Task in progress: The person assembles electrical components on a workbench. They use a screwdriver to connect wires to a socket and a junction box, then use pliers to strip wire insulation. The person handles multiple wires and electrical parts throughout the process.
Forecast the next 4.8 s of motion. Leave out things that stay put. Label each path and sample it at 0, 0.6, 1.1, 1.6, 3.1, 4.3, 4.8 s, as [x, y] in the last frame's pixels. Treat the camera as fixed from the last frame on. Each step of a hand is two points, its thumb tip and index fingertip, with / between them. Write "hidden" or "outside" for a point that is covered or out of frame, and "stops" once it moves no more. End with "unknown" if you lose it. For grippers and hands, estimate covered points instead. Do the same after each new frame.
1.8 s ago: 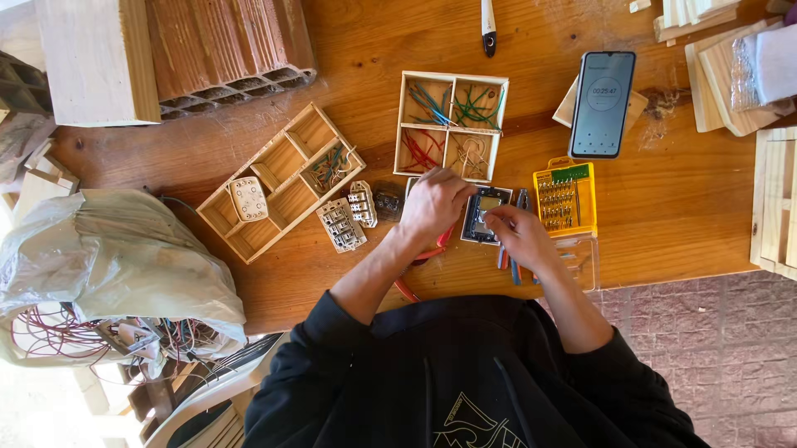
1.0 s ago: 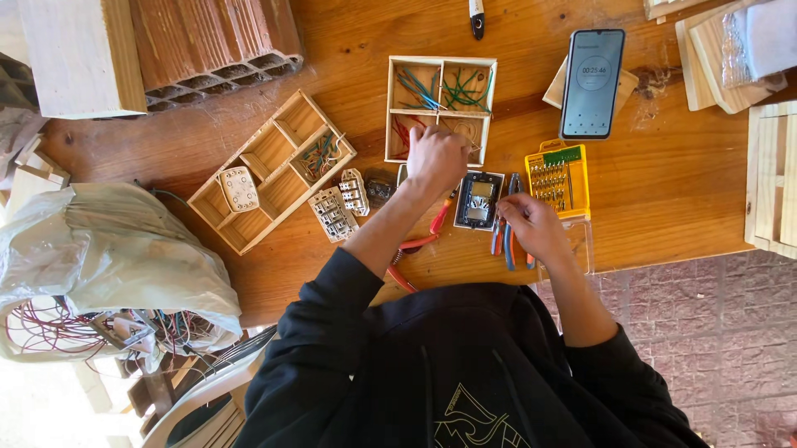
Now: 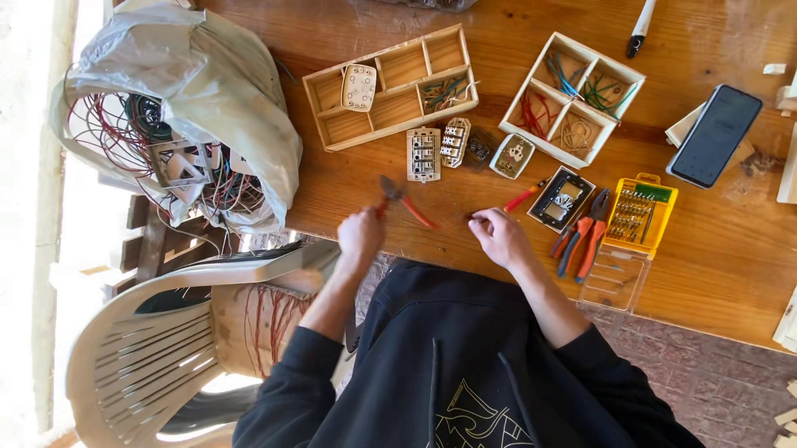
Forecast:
red-handled wire cutters: [398, 202] [359, 181] stops
black socket frame with white rim: [562, 199] [562, 199] [562, 199] [562, 199] [564, 198] [512, 199] [531, 186]
red and orange screwdriver: [522, 197] [522, 197] [522, 197] [522, 197] [522, 197] [561, 181] [590, 94]
left hand: [383, 218]/[373, 221] [499, 270]/[504, 235] [493, 399]/[555, 397] [486, 150]/[475, 144] [534, 221]/[521, 196] [505, 211]/[505, 173] [522, 196]/[523, 166]
right hand: [472, 224]/[474, 218] [452, 151]/[457, 152] [444, 120]/[444, 131] [312, 322]/[290, 275] [558, 206]/[568, 197] [557, 184]/[559, 185] [588, 95]/[591, 88]

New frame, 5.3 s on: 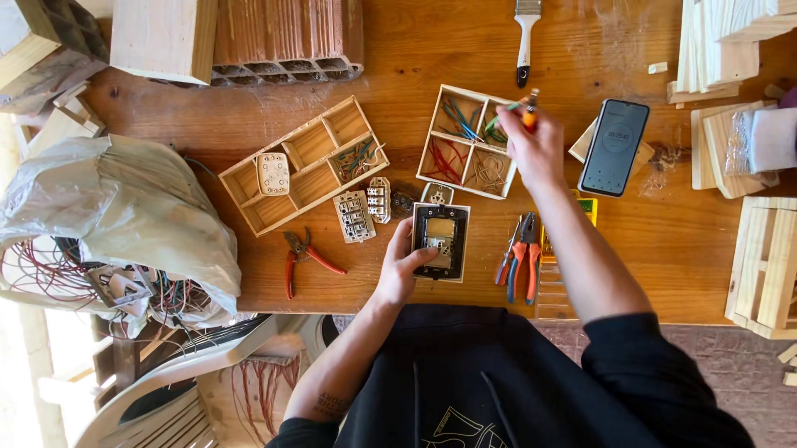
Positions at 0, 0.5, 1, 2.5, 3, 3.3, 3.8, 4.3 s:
black socket frame with white rim: [440, 241] [430, 278] [409, 296] [394, 290] [397, 284] [394, 283] [387, 283] [367, 289]
red and orange screwdriver: [529, 115] [527, 249] [494, 316] [430, 317] [426, 306] [423, 307] [418, 301] [406, 305]
short green wire: [501, 117] [484, 250] [460, 293] [398, 258] [407, 260] [404, 262] [408, 273] [389, 278]
left hand: [437, 250]/[430, 216] [439, 285]/[423, 245] [421, 306]/[403, 260] [381, 285]/[382, 247] [385, 282]/[382, 242] [383, 280]/[379, 238] [383, 281]/[376, 240] [366, 286]/[361, 247]
right hand: [502, 116]/[500, 112] [495, 237]/[481, 244] [460, 294]/[453, 291] [445, 311]/[441, 298] [440, 303]/[435, 286] [438, 302]/[436, 287] [434, 292]/[435, 282] [420, 305]/[420, 283]

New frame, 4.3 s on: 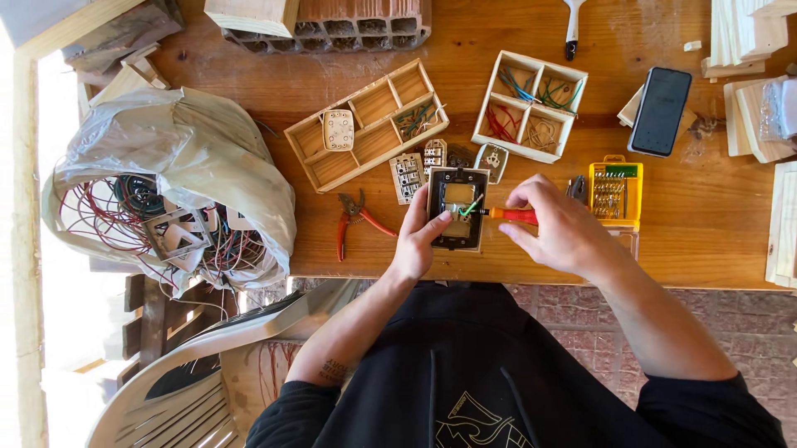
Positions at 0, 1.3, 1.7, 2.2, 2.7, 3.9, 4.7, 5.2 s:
black socket frame with white rim: [457, 209] [494, 230] [489, 229] [473, 223] [475, 217] [495, 214] [485, 222] [485, 222]
red and orange screwdriver: [504, 214] [571, 241] [563, 242] [537, 240] [537, 229] [563, 230] [543, 237] [546, 240]
short green wire: [472, 205] [469, 225] [471, 211] [465, 198] [468, 189] [493, 195] [491, 206] [491, 209]
left hand: [450, 213]/[443, 178] [497, 233]/[495, 221] [483, 230]/[491, 220] [470, 224]/[476, 215] [475, 219]/[481, 210] [494, 220]/[499, 212] [490, 228]/[494, 220] [490, 229]/[495, 224]
right hand: [507, 227]/[508, 204] [545, 236]/[543, 224] [537, 237]/[536, 226] [523, 239]/[524, 221] [525, 228]/[528, 217] [535, 227]/[539, 222] [524, 224]/[529, 241] [522, 227]/[521, 247]

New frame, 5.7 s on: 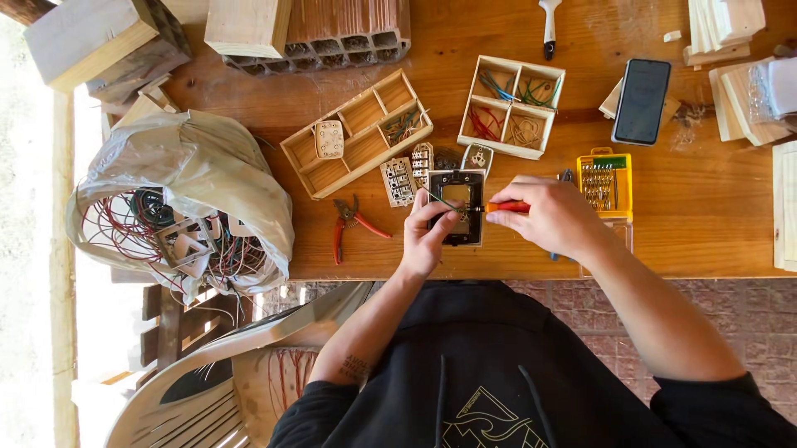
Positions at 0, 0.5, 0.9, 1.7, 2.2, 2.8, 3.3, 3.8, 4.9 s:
black socket frame with white rim: [455, 208] [461, 209] [468, 205] [454, 194] [455, 191] [456, 180] [456, 178] [463, 167] [473, 170]
red and orange screwdriver: [501, 207] [507, 210] [511, 206] [524, 187] [489, 214] [489, 204] [489, 195] [489, 195] hidden
short green wire: [440, 200] [444, 194] [452, 189] [440, 173] [440, 171] [441, 162] [442, 161] [449, 149] [471, 152]
short blue wire: hidden hidden hidden hidden hidden hidden hidden [499, 94] [528, 132]
left hand: [455, 213]/[460, 205] [456, 219]/[463, 206] [466, 212]/[471, 199] [432, 197]/[453, 181] [442, 196]/[457, 181] [456, 193]/[457, 173] [453, 191]/[456, 173] [458, 184]/[464, 161] [472, 191]/[470, 157]
right hand: [491, 218]/[495, 205] [493, 215]/[496, 206] [500, 205]/[503, 204] [517, 193]/[517, 186] [487, 210]/[487, 206] [482, 208]/[485, 202] [523, 148]/[524, 147] [509, 99]/[512, 96] [505, 151]/[497, 143]

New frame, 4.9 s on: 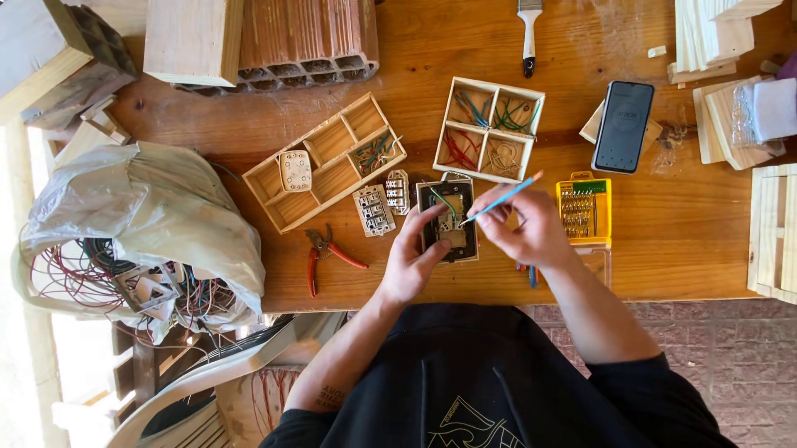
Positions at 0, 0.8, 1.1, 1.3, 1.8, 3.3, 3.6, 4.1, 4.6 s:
black socket frame with white rim: [447, 221] [443, 251] [440, 254] [438, 254] [434, 255] [436, 283] [428, 264] [423, 259] [425, 258]
red and orange screwdriver: hidden hidden hidden hidden hidden hidden hidden [475, 239] [492, 263]
short green wire: [445, 202] [445, 225] [445, 228] [444, 228] [437, 222] [402, 288] [392, 266] [378, 260] [383, 266]
short blue wire: [502, 198] [467, 255] [461, 262] [463, 261] [458, 259] [432, 267] [413, 243] [398, 233] [399, 241]
left hand: [447, 243]/[444, 207] [446, 274]/[442, 232] [446, 277]/[440, 234] [445, 278]/[438, 235] [447, 277]/[430, 229] [434, 289]/[436, 283] [423, 265]/[426, 257] [418, 259]/[417, 251] [417, 262]/[417, 254]
right hand: [478, 217]/[470, 209] [450, 260]/[447, 256] [446, 263]/[444, 258] [446, 264]/[442, 260] [440, 266]/[443, 247] [452, 246]/[439, 242] [467, 211]/[448, 217] [469, 242]/[476, 234] [490, 285]/[488, 268]

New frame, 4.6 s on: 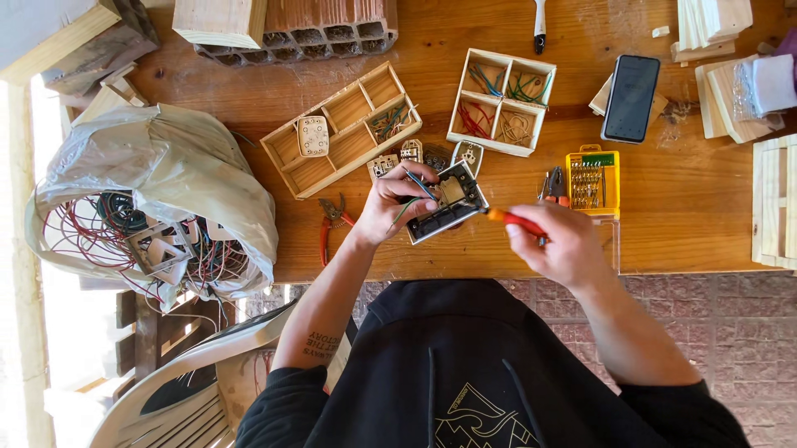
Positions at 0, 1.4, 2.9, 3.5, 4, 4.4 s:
red and orange screwdriver: [508, 218] [488, 223] [491, 212] [489, 216] [495, 211] [495, 217]
short green wire: [405, 210] [420, 221] [429, 226] [428, 222] [434, 219] [447, 227]
short blue wire: [421, 185] [438, 192] [448, 202] [448, 198] [455, 197] [472, 207]
left hand: [438, 206]/[438, 199] [450, 208]/[451, 201] [449, 206]/[448, 199] [449, 205]/[449, 198] [455, 203]/[453, 194] [463, 208]/[462, 202]
right hand: [509, 228]/[506, 214] [485, 234]/[493, 213] [486, 214]/[489, 205] [480, 223]/[483, 204] [481, 212]/[485, 210] [494, 211]/[492, 236]

